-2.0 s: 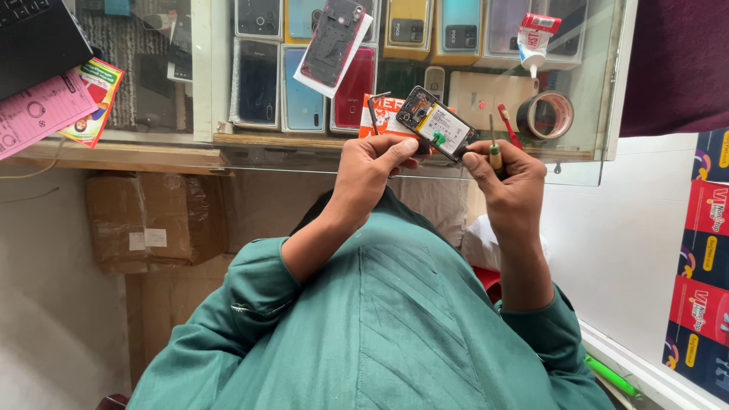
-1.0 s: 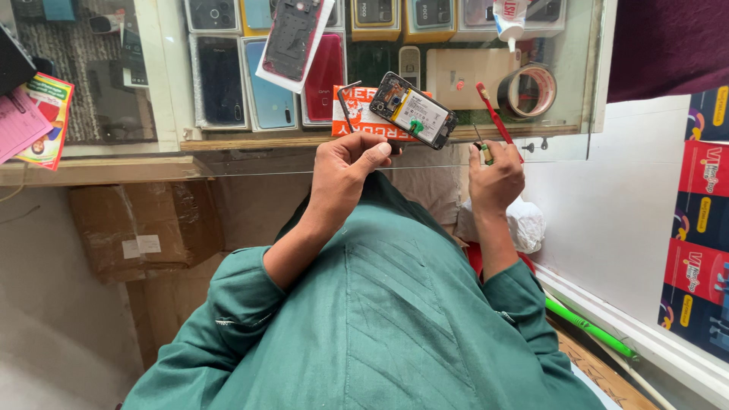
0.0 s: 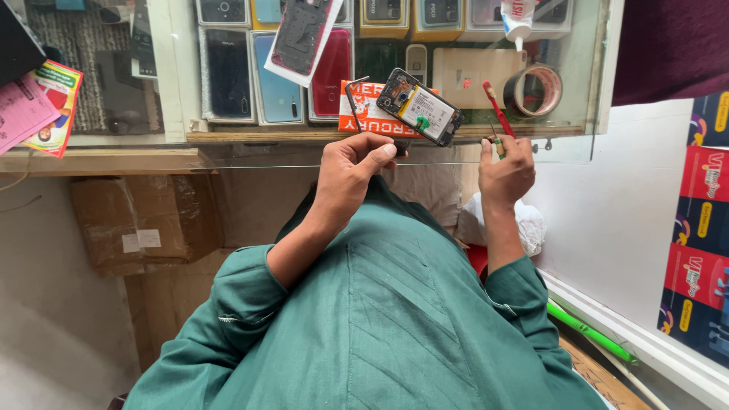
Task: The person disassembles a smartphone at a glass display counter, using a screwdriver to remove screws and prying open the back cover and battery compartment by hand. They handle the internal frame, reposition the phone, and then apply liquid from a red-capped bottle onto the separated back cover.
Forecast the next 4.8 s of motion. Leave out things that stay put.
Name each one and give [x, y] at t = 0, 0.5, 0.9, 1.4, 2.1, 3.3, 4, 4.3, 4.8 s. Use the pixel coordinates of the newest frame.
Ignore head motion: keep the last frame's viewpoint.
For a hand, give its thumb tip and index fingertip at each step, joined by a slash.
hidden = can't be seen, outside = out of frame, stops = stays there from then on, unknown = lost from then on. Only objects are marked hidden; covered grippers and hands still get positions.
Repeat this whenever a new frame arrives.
thin red and black phone frame piece: [354, 107] [354, 107] [354, 107] [354, 107] [354, 107] [354, 107] [356, 122] [350, 119] [361, 142]
small piece of black tape: [401, 148] [402, 151] [409, 154] [416, 158] hidden hidden [495, 110] [490, 103] [444, 92]
small green-handled screwdriver: [500, 148] [503, 131] [500, 118] [505, 123] stops
left hand: [390, 147]/[399, 147] [394, 149]/[403, 145] [392, 155]/[405, 153] [405, 163]/[412, 154] [382, 141]/[390, 121] [335, 96]/[341, 88] [380, 69]/[365, 71] [371, 61]/[364, 63] [368, 75]/[362, 60]
right hand: [480, 122]/[495, 118] [489, 99]/[497, 87] [491, 96]/[505, 84] [424, 158]/[421, 148] [427, 144]/[430, 136] [351, 84]/outside [424, 131]/[508, 91] [423, 127]/[502, 85] [407, 136]/[446, 93]

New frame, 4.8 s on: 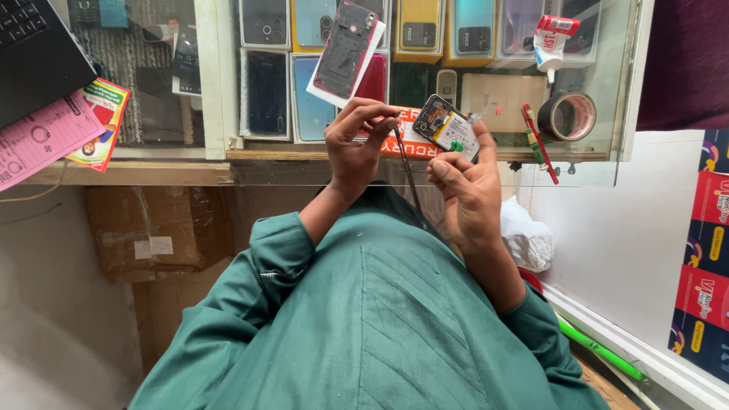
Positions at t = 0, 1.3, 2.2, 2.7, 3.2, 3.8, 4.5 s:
thin red and black phone frame piece: [408, 169] [435, 175] [434, 170] [376, 138] [333, 189] [324, 286] [274, 390]
small piece of black tape: [475, 117] [491, 107] [475, 114] [529, 128] [538, 140] [557, 170] [496, 262]
left hand: [411, 103]/[407, 88] [418, 112]/[413, 104] [431, 110]/[428, 100] [368, 63]/[361, 50] [301, 142]/[295, 137] [277, 256]/[270, 252] [234, 359]/[231, 350]
right hand: [440, 159]/[475, 117] [442, 163]/[493, 111] [439, 160]/[479, 112] [469, 145]/[539, 110] [489, 176]/[543, 144] [506, 213]/[561, 182] [454, 292]/[503, 268]

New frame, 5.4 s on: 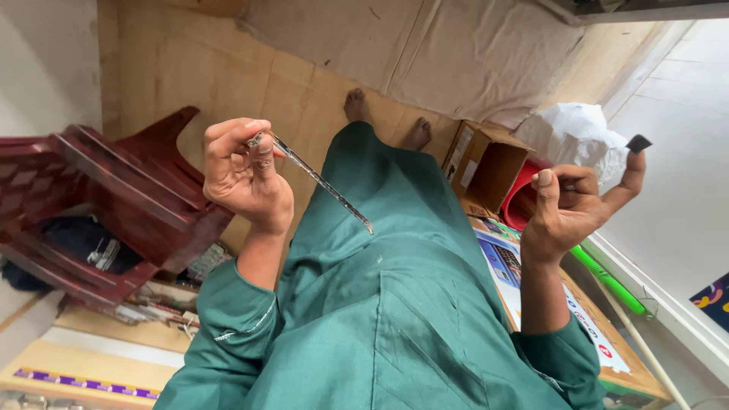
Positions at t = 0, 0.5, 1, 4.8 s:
thin red and black phone frame piece: [318, 179] [369, 199] [412, 219] [375, 37]
small piece of black tape: [638, 143] [690, 167] [676, 166] hidden
left hand: [267, 138]/[255, 127] [325, 159]/[315, 151] [377, 176]/[367, 165] outside
right hand: [544, 176]/[634, 162] [585, 189]/[679, 186] [573, 188]/[670, 179] unknown

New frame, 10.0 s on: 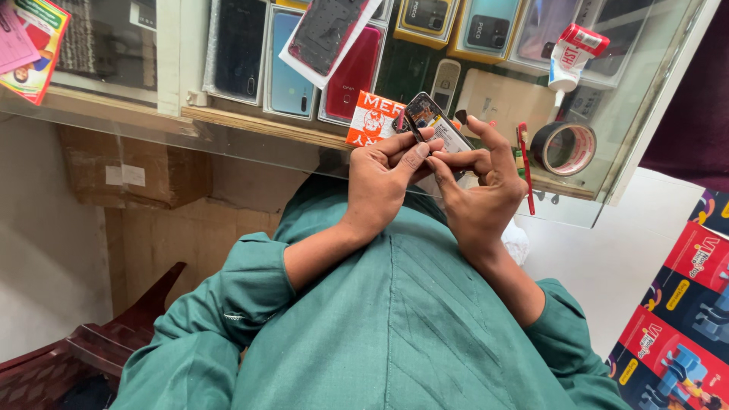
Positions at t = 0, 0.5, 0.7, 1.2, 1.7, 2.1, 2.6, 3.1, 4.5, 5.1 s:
thin red and black phone frame piece: [426, 150] [437, 170] [438, 171] [438, 163] [434, 172] [432, 171] [432, 169] [437, 173] [438, 197] [439, 200]
small piece of black tape: [461, 116] [470, 124] [473, 127] [479, 123] [477, 120] [477, 118] [472, 118] [479, 120] [454, 206] [445, 209]
left hand: [421, 145]/[432, 130] [431, 155]/[441, 140] [431, 154]/[441, 140] [435, 165]/[444, 141] [428, 162]/[434, 134] [425, 162]/[434, 132] [426, 164]/[434, 132] [430, 165]/[439, 136] [433, 197]/[457, 171] [436, 205]/[462, 175]
right hand: [435, 160]/[474, 117] [442, 169]/[478, 127] [448, 167]/[480, 129] [445, 171]/[489, 124] [445, 172]/[486, 122] [441, 175]/[487, 119] [438, 178]/[482, 121] [448, 181]/[487, 125] [470, 204]/[463, 198] [456, 210]/[456, 202]

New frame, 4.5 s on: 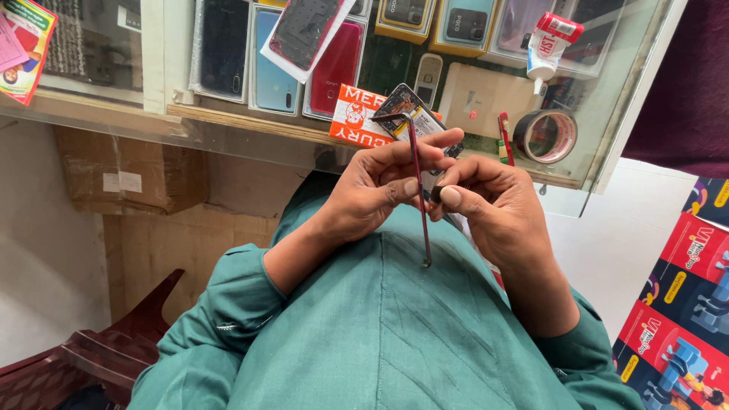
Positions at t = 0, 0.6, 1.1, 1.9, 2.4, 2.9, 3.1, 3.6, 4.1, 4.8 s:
thin red and black phone frame piece: [419, 186] [420, 189] [426, 190] [431, 190] [433, 191] [434, 193] [434, 196] [432, 198] [431, 202] [435, 214]
small piece of black tape: [436, 195] [428, 199] [432, 201] [436, 201] [436, 200] [439, 202] [441, 202] [445, 204] [445, 207] [443, 218]
left hand: [414, 185]/[438, 159] [417, 193]/[443, 163] [422, 193]/[449, 164] [424, 193]/[454, 163] [428, 191]/[453, 164] [433, 198]/[449, 174] [435, 200]/[447, 185] [440, 207]/[445, 192] [438, 209]/[440, 194] [444, 225]/[454, 209]
right hand: [452, 192]/[446, 187] [439, 199]/[440, 192] [444, 204]/[444, 193] [447, 201]/[447, 191] [443, 200]/[447, 191] [444, 207]/[452, 194] [445, 209]/[455, 194] [445, 213]/[459, 189] [451, 212]/[478, 198] [450, 226]/[458, 209]

